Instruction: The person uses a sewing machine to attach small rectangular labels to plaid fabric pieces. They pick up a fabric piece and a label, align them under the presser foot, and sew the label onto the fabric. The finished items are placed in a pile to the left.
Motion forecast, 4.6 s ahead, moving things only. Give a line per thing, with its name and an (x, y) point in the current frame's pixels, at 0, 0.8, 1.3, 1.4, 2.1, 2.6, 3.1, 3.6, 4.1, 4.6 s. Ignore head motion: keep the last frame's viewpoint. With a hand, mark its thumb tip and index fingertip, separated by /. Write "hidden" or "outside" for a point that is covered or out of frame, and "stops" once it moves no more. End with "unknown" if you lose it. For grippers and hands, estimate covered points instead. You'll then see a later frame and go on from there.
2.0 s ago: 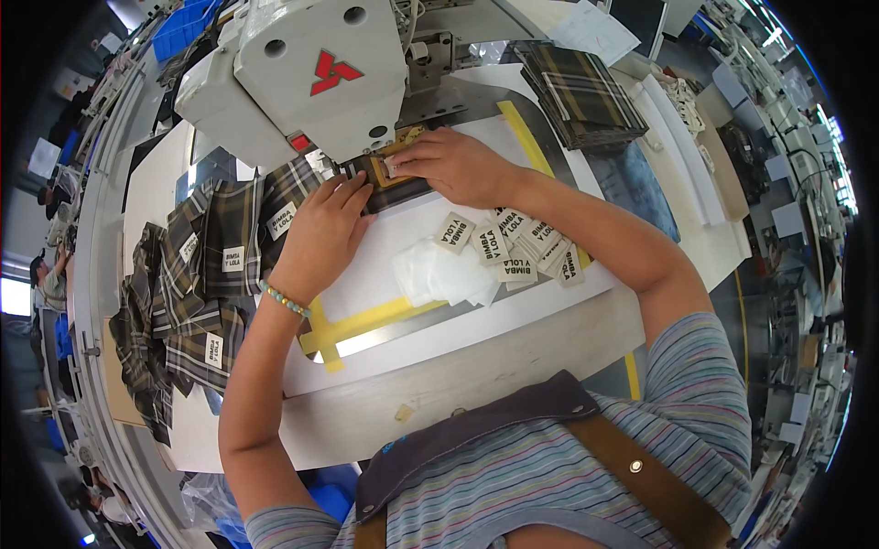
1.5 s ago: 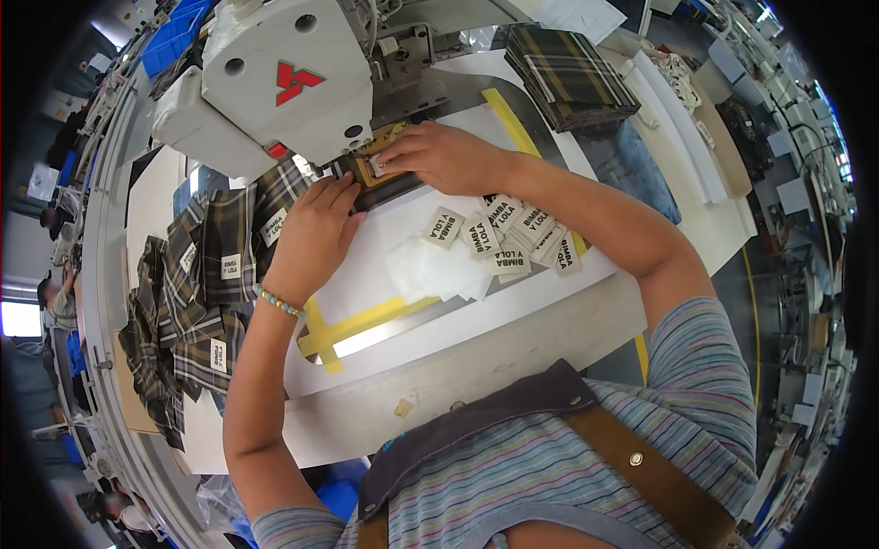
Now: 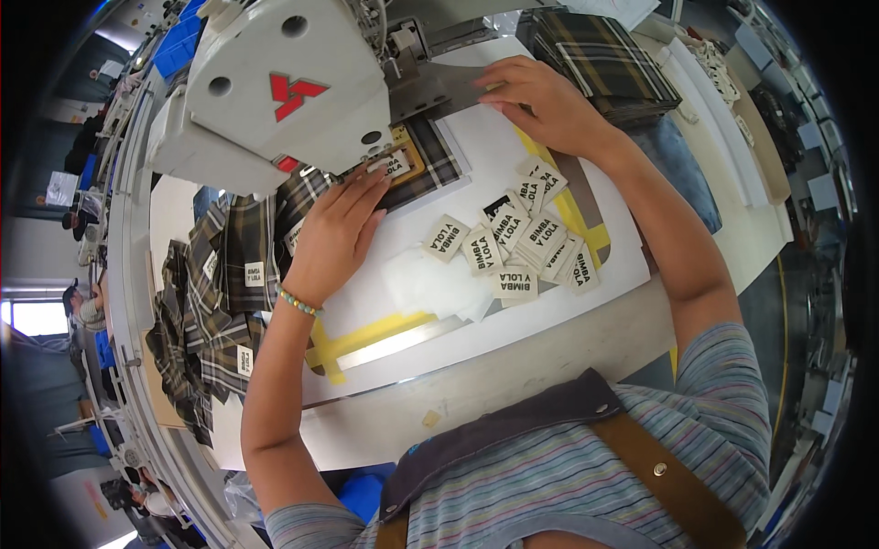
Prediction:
plaid fabric piece: (396, 170) (401, 166) (400, 165) (398, 166) (390, 165) (388, 167) (407, 160) (359, 198) (279, 229) (279, 229)
BIMBA Y LOLA label: (391, 165) (393, 161) (393, 161) (391, 163) (385, 159) (384, 159) (407, 159) (354, 204) (278, 244) (278, 244)
left hand: (376, 215)/(385, 184) (378, 204)/(397, 166) (380, 205)/(397, 168) (379, 205)/(397, 168) (345, 215)/(343, 186) (362, 210)/(347, 184) (374, 195)/(361, 185) (317, 234)/(312, 231) (253, 301)/(242, 277) (392, 212)/(395, 200)
right hand: (497, 108)/(486, 100) (503, 106)/(490, 96) (508, 105)/(490, 99) (507, 105)/(491, 98) (492, 129)/(472, 119) (463, 166)/(450, 149) (477, 169)/(476, 149) (465, 191)/(465, 184) (463, 187)/(456, 174) (455, 284)/(452, 265)

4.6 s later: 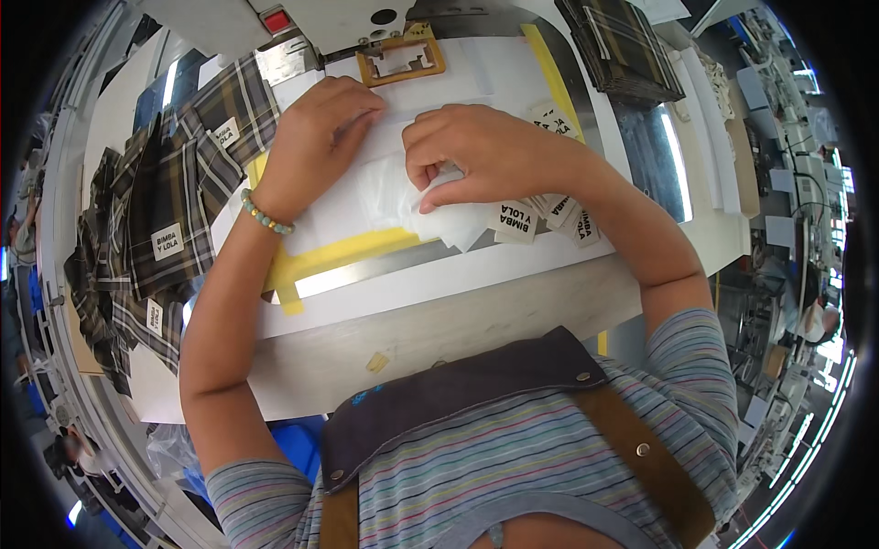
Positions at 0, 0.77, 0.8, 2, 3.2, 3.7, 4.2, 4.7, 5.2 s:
thin white backing sheet: (437, 189) (416, 261) (418, 263) (442, 96) (425, 79) stops
left hand: (368, 116)/(375, 104) (363, 104)/(389, 128) (357, 97)/(383, 122) (401, 152)/(409, 110) (422, 174)/(416, 106) (411, 165)/(401, 104) (421, 158)/(409, 92) (426, 153)/(412, 84) (431, 179)/(434, 116)
right hand: (426, 207)/(425, 187) (429, 264)/(427, 236) (428, 269)/(427, 242) (476, 89)/(475, 77) (482, 61)/(469, 49) (447, 124)/(443, 80) (443, 123)/(440, 77) (448, 123)/(442, 77) (628, 71)/(627, 50)

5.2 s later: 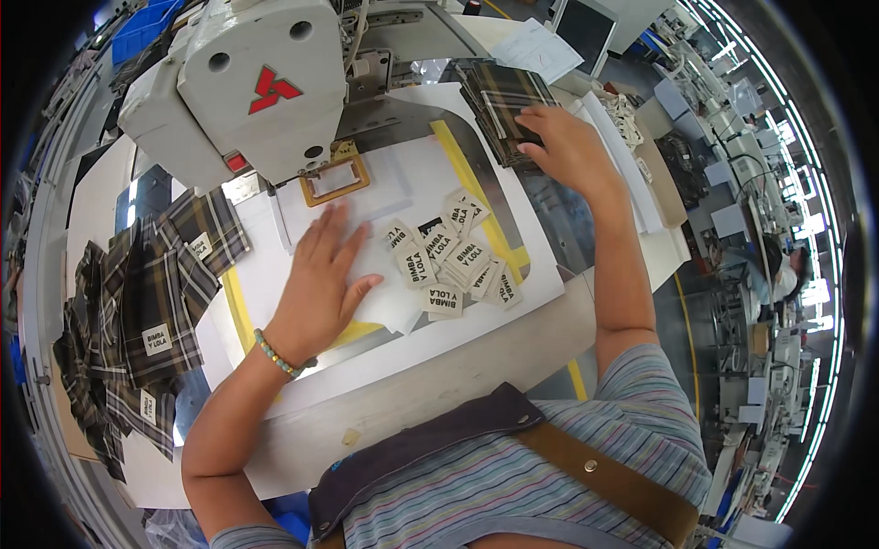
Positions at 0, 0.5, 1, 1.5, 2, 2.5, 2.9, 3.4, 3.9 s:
plaid fabric piece: (516, 107) (518, 106) (516, 106) (410, 142) (361, 175) (335, 186) stops
left hand: (370, 278)/(364, 224) (386, 297)/(394, 243) (384, 291)/(395, 242) (381, 207)/(389, 185) (328, 225)/(332, 219) (294, 268)/(304, 233) (291, 271)/(298, 238) (286, 270)/(290, 245) (294, 277)/(298, 243)
right hand: (523, 140)/(521, 121) (520, 134)/(525, 128) (521, 90)/(521, 86) (411, 203)/(412, 196) (426, 197)/(429, 196) (404, 216)/(389, 187) (409, 217)/(395, 183) (425, 206)/(403, 185) (422, 217)/(403, 200)

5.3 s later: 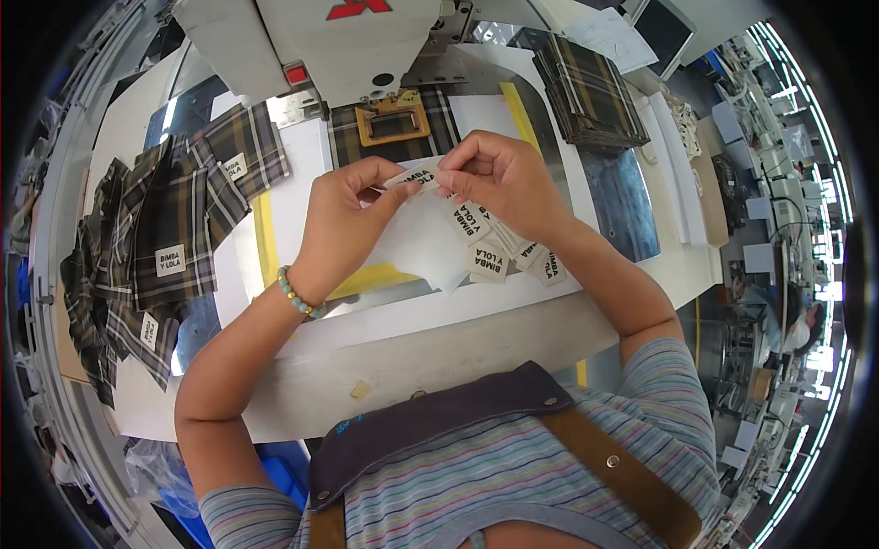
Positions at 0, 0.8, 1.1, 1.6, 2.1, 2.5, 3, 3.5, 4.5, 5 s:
plaid fabric piece: (393, 132) (393, 132) (398, 134) (400, 134) (399, 136) (391, 139) (385, 142) (381, 148) (378, 144) (378, 126)
BIMBA Y LOLA label: (416, 177) (421, 146) (394, 122) (395, 123) (393, 124) (385, 125) (382, 128) (383, 131) (387, 130) (390, 121)
left hand: (413, 195)/(407, 186) (378, 174)/(382, 142) (376, 177)/(387, 141) (382, 181)/(388, 135) (379, 183)/(390, 139) (372, 178)/(381, 143) (372, 177)/(379, 145) (341, 173)/(345, 136) (339, 180)/(336, 140) (327, 177)/(328, 138)
right hand: (440, 179)/(442, 173) (431, 143)/(430, 137) (401, 118)/(407, 110) (402, 119)/(404, 111) (433, 134)/(415, 130) (424, 140)/(394, 132) (410, 146)/(382, 137) (413, 144)/(386, 138) (411, 143)/(382, 139) (411, 125)/(385, 121)

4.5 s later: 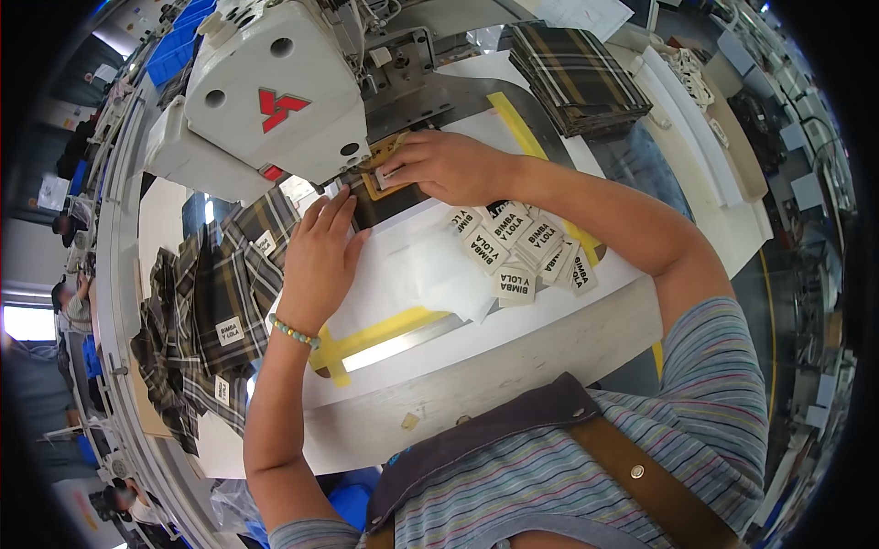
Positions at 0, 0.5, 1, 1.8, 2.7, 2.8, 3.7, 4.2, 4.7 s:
plaid fabric piece: (389, 189) (383, 173) (394, 165) (397, 170) (395, 168) (393, 166) (382, 170) (398, 163) (295, 217)
BIMBA Y LOLA label: (390, 176) (390, 166) (390, 157) (390, 167) (387, 164) (386, 162) (375, 164) (402, 162) (296, 228)
left hand: (360, 233)/(347, 198) (348, 233)/(338, 198) (329, 250)/(332, 223) (387, 213)/(389, 175) (380, 204)/(388, 173) (379, 201)/(385, 169) (342, 217)/(327, 190) (357, 199)/(342, 198) (260, 271)/(250, 271)
right hand: (418, 181)/(389, 185) (412, 164)/(388, 166) (476, 113)/(458, 106) (492, 111)/(478, 106) (490, 113)/(475, 109) (494, 116)/(478, 110) (455, 169)/(440, 152) (451, 178)/(455, 165) (449, 186)/(445, 175)

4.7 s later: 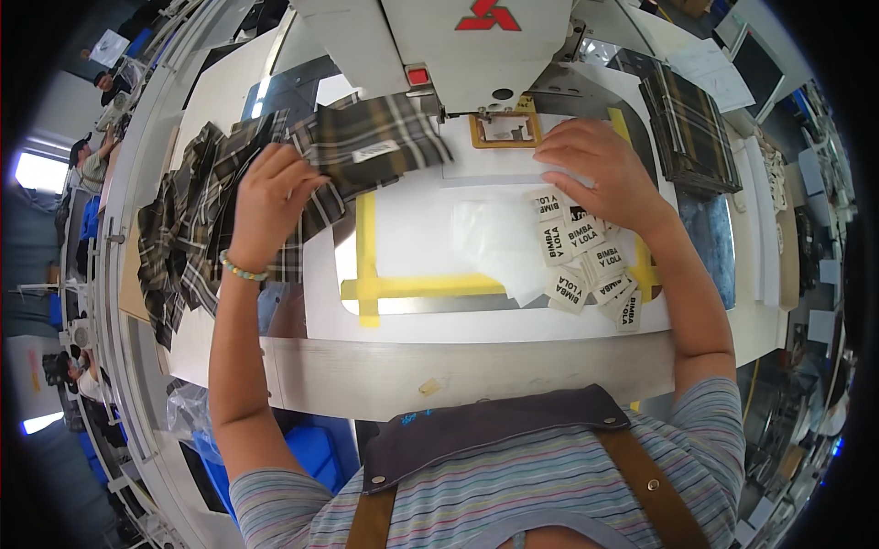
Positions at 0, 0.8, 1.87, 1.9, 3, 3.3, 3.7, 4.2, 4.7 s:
plaid fabric piece: (378, 140) (341, 149) stops
BIMBA Y LOLA label: (375, 151) (333, 162) stops
thin white backing sheet: hidden (513, 193) (525, 166) (526, 164) (510, 148) stops
left hand: (319, 180)/(310, 176) (486, 175)/(507, 165) (487, 190)/(496, 169) (489, 195)/(500, 174) (505, 212)/(503, 152) (520, 216)/(505, 148) (517, 212)/(507, 146) (525, 247)/(532, 184) (527, 258)/(552, 204)
right hand: (549, 175)/(548, 163) (536, 212)/(536, 195) (551, 157)/(557, 155) (551, 153)/(557, 151) (522, 214)/(523, 167) (518, 214)/(522, 165) (526, 209)/(529, 167) (685, 154)/(685, 146) (688, 144)/(693, 149)

